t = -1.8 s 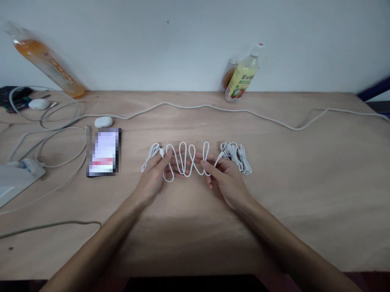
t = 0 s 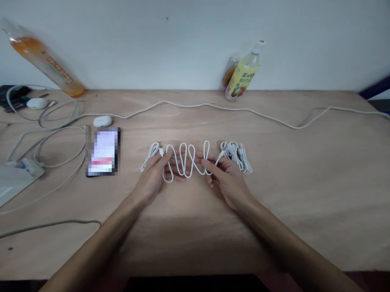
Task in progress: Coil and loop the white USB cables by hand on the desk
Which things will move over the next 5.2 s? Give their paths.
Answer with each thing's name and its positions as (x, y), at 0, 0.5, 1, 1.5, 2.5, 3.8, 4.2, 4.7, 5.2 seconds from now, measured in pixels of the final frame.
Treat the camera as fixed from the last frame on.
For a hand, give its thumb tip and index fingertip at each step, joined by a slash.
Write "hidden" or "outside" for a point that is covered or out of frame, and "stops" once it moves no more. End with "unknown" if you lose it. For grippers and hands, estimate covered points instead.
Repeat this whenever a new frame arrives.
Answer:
right hand: (199, 160)/(194, 155) (199, 159)/(194, 156) (205, 154)/(199, 164) (204, 154)/(196, 162) (204, 154)/(196, 161) (205, 155)/(199, 165) (205, 154)/(200, 165) (205, 155)/(198, 163) (205, 154)/(203, 168)

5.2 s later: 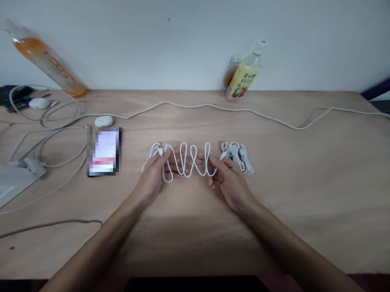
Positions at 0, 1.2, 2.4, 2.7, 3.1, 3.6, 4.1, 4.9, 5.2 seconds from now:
right hand: (206, 154)/(204, 169) (206, 155)/(196, 161) (206, 155)/(199, 165) (206, 154)/(199, 164) (206, 155)/(196, 162) (205, 155)/(198, 164) (205, 154)/(197, 162) (208, 154)/(201, 161) (210, 152)/(200, 159)

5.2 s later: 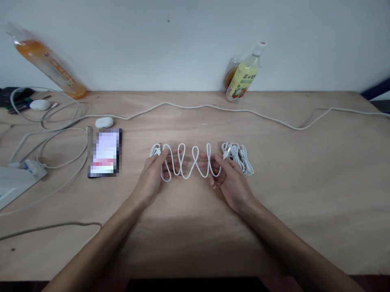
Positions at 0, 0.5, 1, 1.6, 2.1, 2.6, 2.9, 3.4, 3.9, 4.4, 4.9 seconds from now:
left hand: (177, 148)/(181, 153) (177, 148)/(182, 153) (176, 147)/(181, 152) (175, 147)/(179, 153) (173, 150)/(186, 154) (173, 152)/(187, 153) (171, 148)/(187, 153) (166, 147)/(185, 150) (154, 142)/(186, 148) stops

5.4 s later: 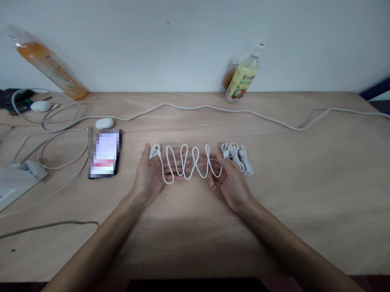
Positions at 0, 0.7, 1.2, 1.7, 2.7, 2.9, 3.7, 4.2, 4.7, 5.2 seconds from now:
white USB cable: (193, 163) (192, 163) (193, 163) (193, 162) (187, 166) (187, 170) (187, 175) (200, 193) (201, 185) (202, 195)
left hand: (151, 143)/(185, 147) (150, 143)/(186, 148) (149, 143)/(186, 148) (148, 143)/(185, 147) (170, 141)/(199, 152) (178, 146)/(203, 158) (210, 184)/(205, 177) (204, 213)/(212, 197) (207, 185)/(211, 193) (203, 176)/(196, 198)
right hand: (212, 152)/(201, 159) (210, 161)/(200, 159) (210, 159)/(201, 157) (215, 152)/(200, 158) (200, 161)/(195, 169) (194, 167)/(191, 170) (199, 186)/(196, 171) (187, 192)/(192, 190) (205, 171)/(207, 184) (201, 178)/(206, 198)

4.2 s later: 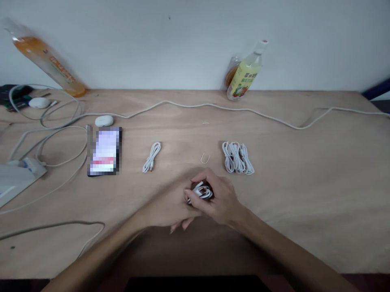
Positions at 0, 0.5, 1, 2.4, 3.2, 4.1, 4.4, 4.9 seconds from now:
white USB cable: (200, 192) (201, 183) (202, 194) (206, 182) (206, 184) (207, 183) (204, 177) (205, 168)
left hand: (205, 211)/(212, 196) (208, 184)/(212, 192) (204, 175)/(197, 197) (206, 185)/(205, 177) (200, 180)/(205, 186) unknown
right hand: (187, 190)/(192, 188) (206, 169)/(208, 182) (202, 177)/(207, 197) (206, 165)/(213, 188) (206, 169)/(208, 189) (206, 167)/(214, 188) (211, 159)/(215, 182) (205, 156)/(211, 177)

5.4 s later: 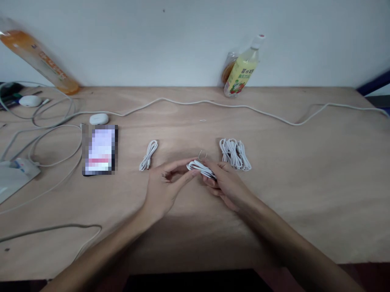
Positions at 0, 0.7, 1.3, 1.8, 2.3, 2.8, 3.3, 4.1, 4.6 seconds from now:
white USB cable: (202, 169) (199, 181) (196, 177) (204, 179) (201, 177) (200, 181) (201, 179) (197, 190) (200, 186)
left hand: (199, 171)/(198, 161) (204, 183)/(199, 180) (192, 168)/(188, 188) (200, 180)/(200, 179) (199, 178)/(197, 185) (200, 177)/(201, 192) (198, 181)/(199, 181) (206, 177)/(200, 200) (205, 179)/(201, 195)
right hand: (196, 156)/(199, 173) (195, 165)/(208, 187) (200, 168)/(198, 181) (204, 166)/(211, 185) (202, 164)/(205, 181) (204, 167)/(205, 186) (201, 165)/(207, 188) (202, 172)/(204, 191) (203, 168)/(206, 187)

